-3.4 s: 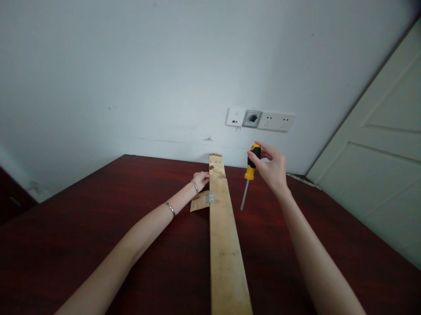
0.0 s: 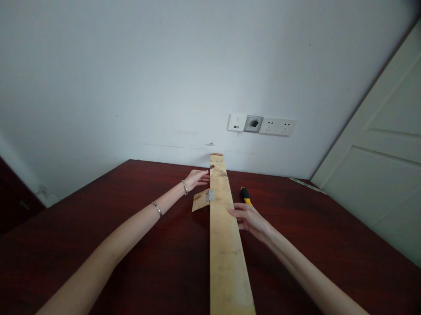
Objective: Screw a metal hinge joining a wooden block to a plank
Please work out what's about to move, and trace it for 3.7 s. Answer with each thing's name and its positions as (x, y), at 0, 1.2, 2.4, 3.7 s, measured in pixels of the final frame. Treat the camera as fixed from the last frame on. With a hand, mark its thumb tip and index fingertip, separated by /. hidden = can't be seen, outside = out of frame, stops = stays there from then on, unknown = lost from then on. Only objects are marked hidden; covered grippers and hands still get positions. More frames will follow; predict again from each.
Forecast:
small hinged wooden block: (201, 200) (200, 191) (219, 196) (201, 197)
left hand: (210, 173)/(210, 175) (196, 196)/(205, 174) (227, 199)/(231, 184) (193, 210)/(203, 195)

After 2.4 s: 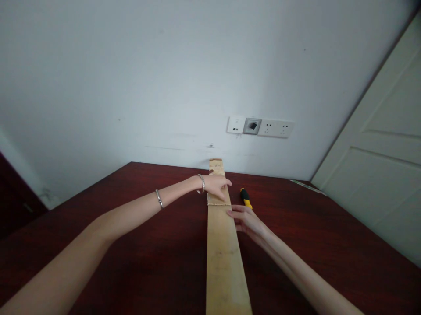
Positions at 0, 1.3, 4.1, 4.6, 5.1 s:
long wooden plank: (222, 225) (223, 224) (327, 230) (328, 234) (322, 231)
small hinged wooden block: (218, 197) (200, 198) (279, 211) stops
left hand: (226, 200)/(231, 185) (193, 211)/(203, 196) (284, 174)/(290, 175) unknown
right hand: (226, 211)/(221, 211) (228, 208)/(223, 207) (315, 241)/(328, 220) (316, 239)/(325, 221) (314, 237)/(320, 221)

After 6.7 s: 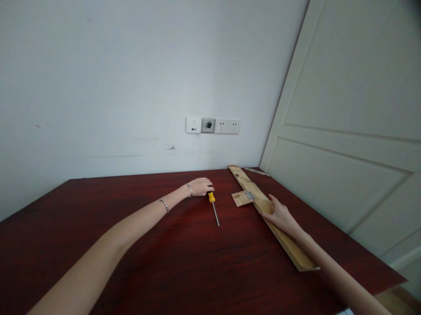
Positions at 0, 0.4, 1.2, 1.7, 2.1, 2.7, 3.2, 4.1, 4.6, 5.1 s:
yellow and black screwdriver: (212, 198) (228, 187) (253, 176) (256, 179) stops
left hand: (207, 192)/(212, 192) (222, 183)/(229, 180) (232, 173)/(237, 164) (190, 180)/(190, 171) (182, 183)/(183, 176) (156, 190)/(155, 186) (154, 198)/(153, 191) (154, 198)/(153, 191) unknown
right hand: (261, 211)/(269, 195) (258, 191)/(255, 190) (251, 177)/(254, 181) (254, 179)/(256, 182) unknown

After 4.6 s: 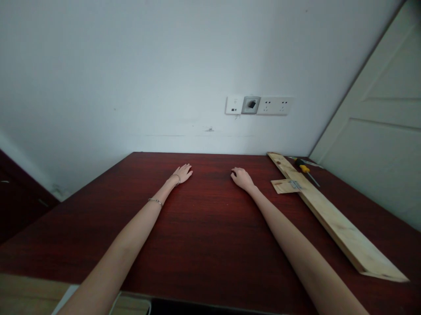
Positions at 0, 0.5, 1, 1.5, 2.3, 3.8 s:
long wooden plank: (314, 199) (314, 199) (314, 199) (314, 199) (314, 199) (240, 200)
small hinged wooden block: (283, 186) (283, 186) (283, 186) (283, 186) (279, 182) (217, 187)

